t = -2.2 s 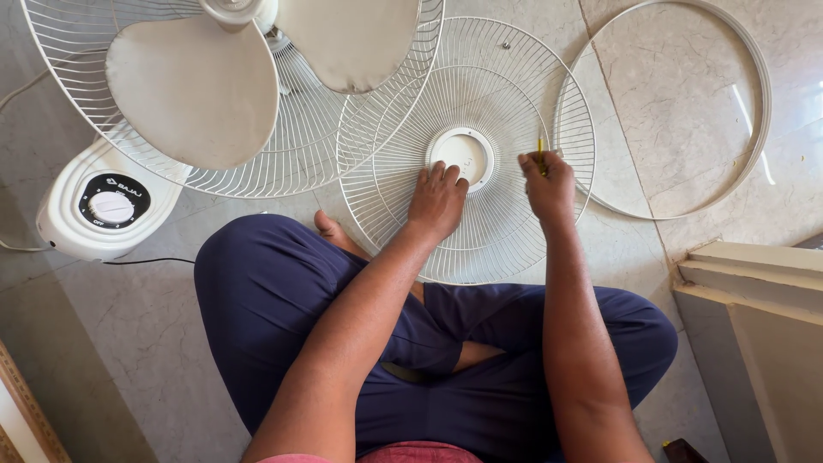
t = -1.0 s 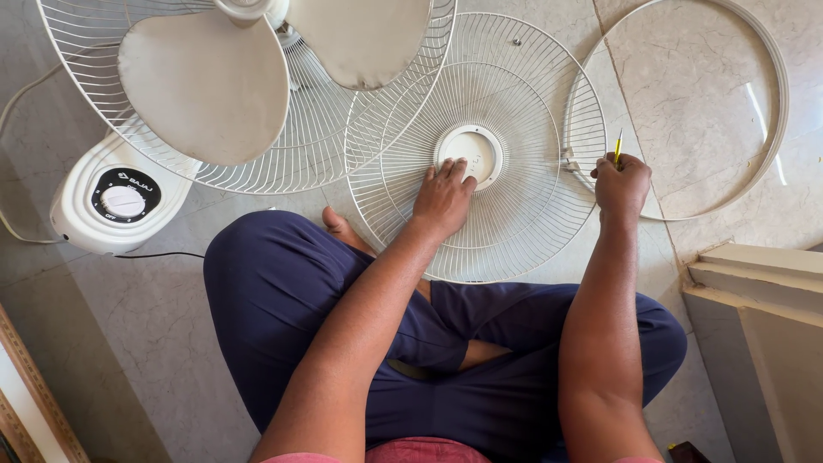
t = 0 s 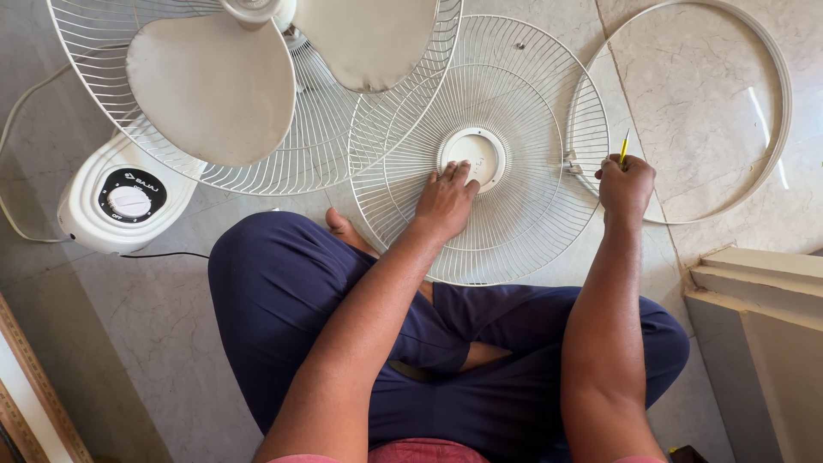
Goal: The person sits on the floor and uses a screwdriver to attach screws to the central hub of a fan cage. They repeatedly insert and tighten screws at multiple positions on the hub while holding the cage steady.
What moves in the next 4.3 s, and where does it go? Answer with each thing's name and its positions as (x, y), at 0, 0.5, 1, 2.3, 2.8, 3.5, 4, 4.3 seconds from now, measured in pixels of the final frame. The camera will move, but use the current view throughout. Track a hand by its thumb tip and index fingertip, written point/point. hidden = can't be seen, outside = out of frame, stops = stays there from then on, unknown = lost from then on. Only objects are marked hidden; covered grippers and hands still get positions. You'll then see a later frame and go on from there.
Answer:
yellow screwdriver: (624, 152) (623, 160) (624, 152) (497, 124) (490, 122) (496, 114) (493, 114) (500, 114)
right hand: (607, 162)/(604, 162) (607, 174)/(600, 172) (608, 164)/(604, 164) (485, 135)/(487, 131) (480, 135)/(482, 130) (482, 130)/(486, 127) stops

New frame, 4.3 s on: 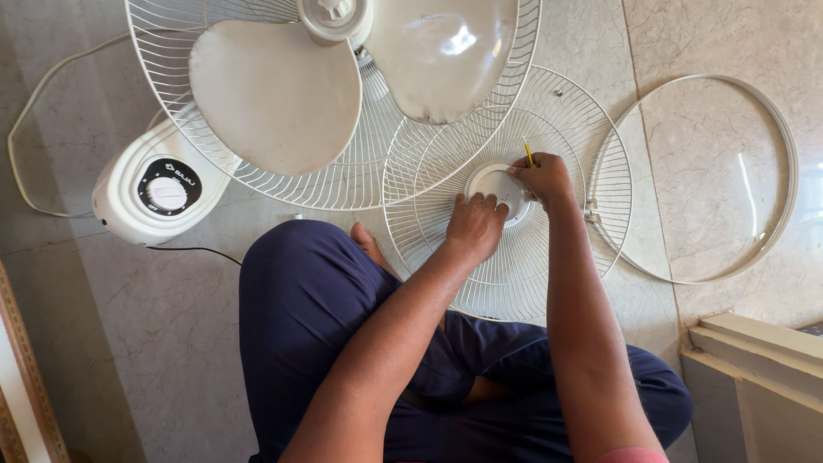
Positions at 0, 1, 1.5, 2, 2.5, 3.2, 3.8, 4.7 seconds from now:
yellow screwdriver: (529, 156) (529, 159) (539, 182) (538, 184) (537, 182) (540, 181) (537, 179) (529, 169)
left hand: (493, 225)/(497, 211) (503, 173)/(506, 165) (509, 173)/(507, 162) (509, 175)/(509, 165) stops
right hand: (511, 171)/(515, 169) (514, 172)/(516, 172) (537, 196)/(540, 179) (535, 194)/(545, 186) (533, 191)/(544, 184) (535, 190)/(545, 181) (534, 187)/(541, 180) (529, 172)/(536, 165)

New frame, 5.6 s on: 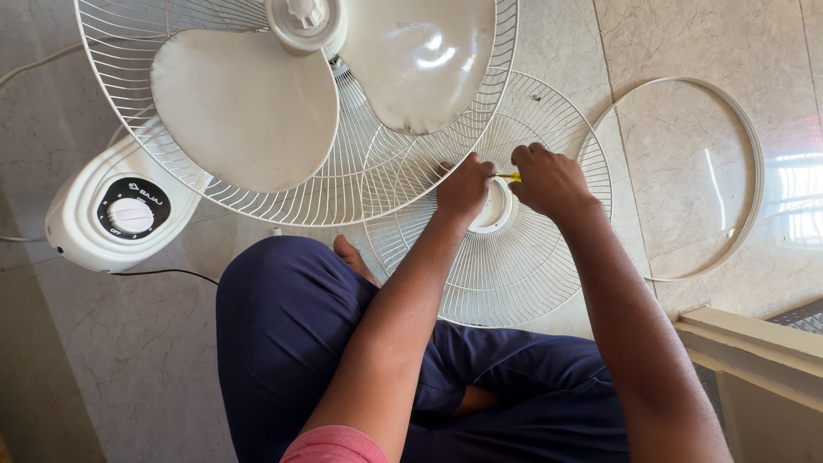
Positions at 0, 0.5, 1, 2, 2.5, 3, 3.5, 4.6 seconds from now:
yellow screwdriver: (513, 176) (513, 174) (511, 174) (576, 197) (624, 208) (608, 207) (598, 213) (600, 211)
small metal screw: (494, 175) (495, 175) (492, 177) (516, 186) stops
left hand: (495, 174)/(493, 174) (492, 176)/(491, 176) (484, 170)/(481, 159) (489, 258)/(484, 220) (489, 236)/(484, 219) (488, 233)/(476, 217) (458, 215)/(447, 191) (378, 216)/(352, 194)
right hand: (511, 184)/(520, 168) (505, 183)/(519, 172) (512, 179)/(525, 178) (566, 198)/(581, 213) (593, 217)/(604, 225) (592, 225)/(597, 224) (589, 235)/(588, 235) (583, 234)/(585, 232)

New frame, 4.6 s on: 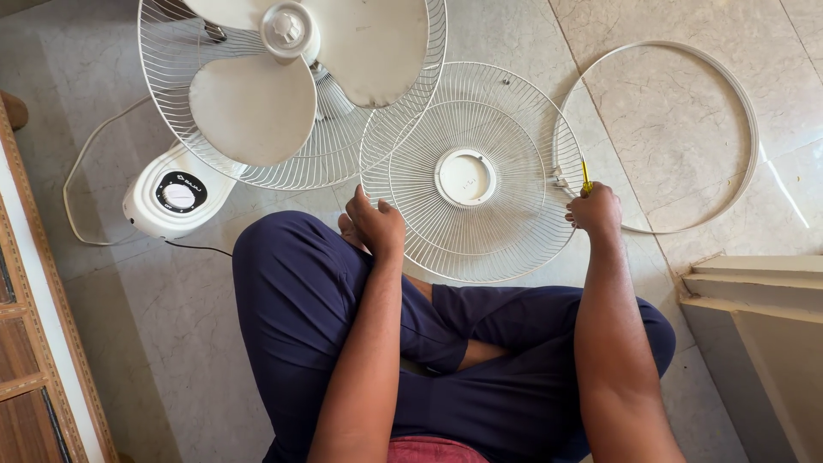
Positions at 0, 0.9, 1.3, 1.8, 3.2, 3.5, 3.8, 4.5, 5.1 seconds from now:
yellow screwdriver: (586, 177) (611, 171) (605, 182) (455, 265) (435, 252) (438, 253) (437, 253) (649, 172) (623, 188)
white wire front fan cage: (468, 175) (475, 173) (476, 175) (479, 165) (475, 159) (477, 159) (482, 160) stops
left hand: (380, 203)/(358, 188) (394, 212)/(373, 208) (418, 245)/(421, 238) (412, 230)/(440, 236) (393, 201)/(437, 180) (391, 225)/(428, 209) (408, 271)/(445, 272) (493, 206)/(484, 188) (492, 210)/(487, 189)
right hand: (576, 202)/(578, 200) (590, 184)/(600, 181) (596, 191)/(609, 182) (462, 272)/(464, 259) (444, 259)/(450, 253) (445, 260)/(452, 255) (443, 266)/(450, 258) (611, 173)/(621, 192) (586, 194)/(602, 197)

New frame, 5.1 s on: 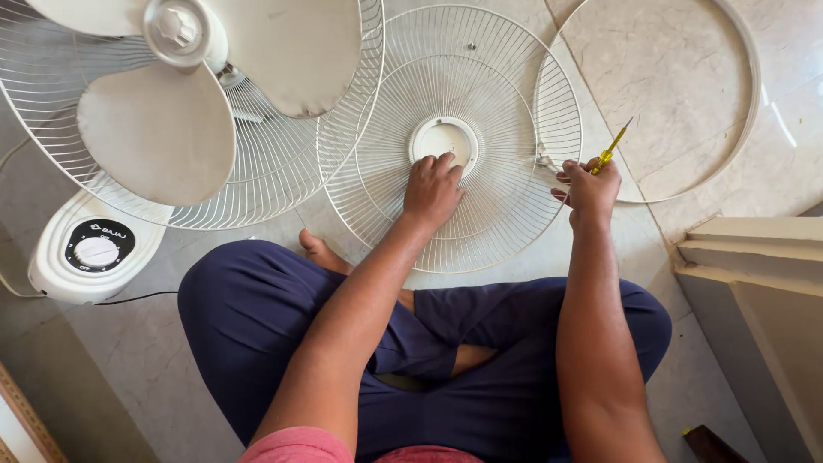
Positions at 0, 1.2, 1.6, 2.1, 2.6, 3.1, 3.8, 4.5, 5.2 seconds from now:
yellow screwdriver: (608, 152) (597, 144) (598, 141) (599, 142) (595, 139) (598, 146) (594, 147) (626, 88) (498, 38)
right hand: (567, 162)/(586, 163) (566, 157)/(575, 162) (568, 155)/(578, 160) (568, 155)/(578, 160) (566, 153)/(577, 160) (562, 152)/(573, 163) (563, 152)/(557, 156) (601, 95)/(606, 106) (498, 49)/(496, 52)

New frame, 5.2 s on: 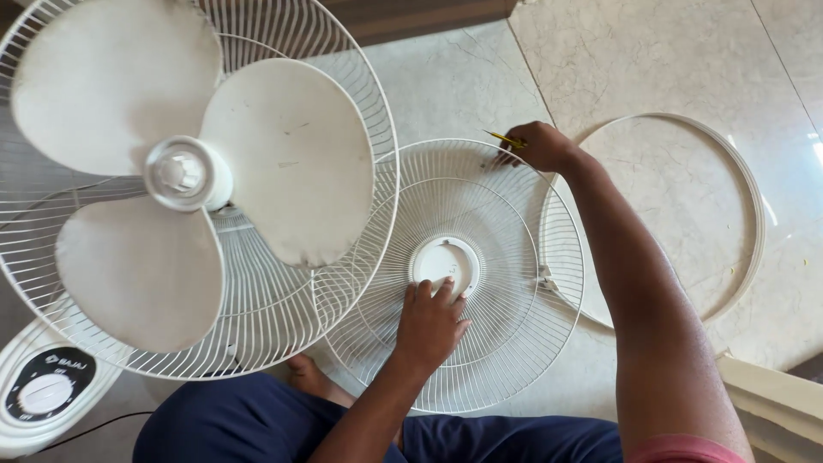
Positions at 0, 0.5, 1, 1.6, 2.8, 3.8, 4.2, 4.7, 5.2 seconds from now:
yellow screwdriver: (507, 139) (489, 141) (512, 131) (545, 268) (503, 329) (503, 333) (504, 328) (529, 284) (501, 280)
white wire front fan cage: (445, 270) (442, 272) (442, 273) (452, 292) (452, 292) (452, 292) (452, 292) (452, 292) (449, 263)
small metal screw: hidden hidden hidden hidden (484, 323) (476, 316) (477, 313) (507, 265) (478, 270)
left hand: (468, 325)/(461, 295) (472, 324)/(461, 296) (472, 325)/(457, 299) (490, 321)/(486, 292) (466, 317)/(473, 313) (472, 321)/(470, 311) (475, 322)/(473, 310) (458, 293)/(452, 282) (447, 310)/(456, 286)
right hand: (506, 150)/(503, 151) (488, 155)/(489, 151) (503, 145)/(510, 137) (527, 282)/(522, 280) (512, 341)/(501, 328) (506, 341)/(505, 328) (508, 338)/(506, 323) (534, 292)/(530, 288) (502, 283)/(505, 285)

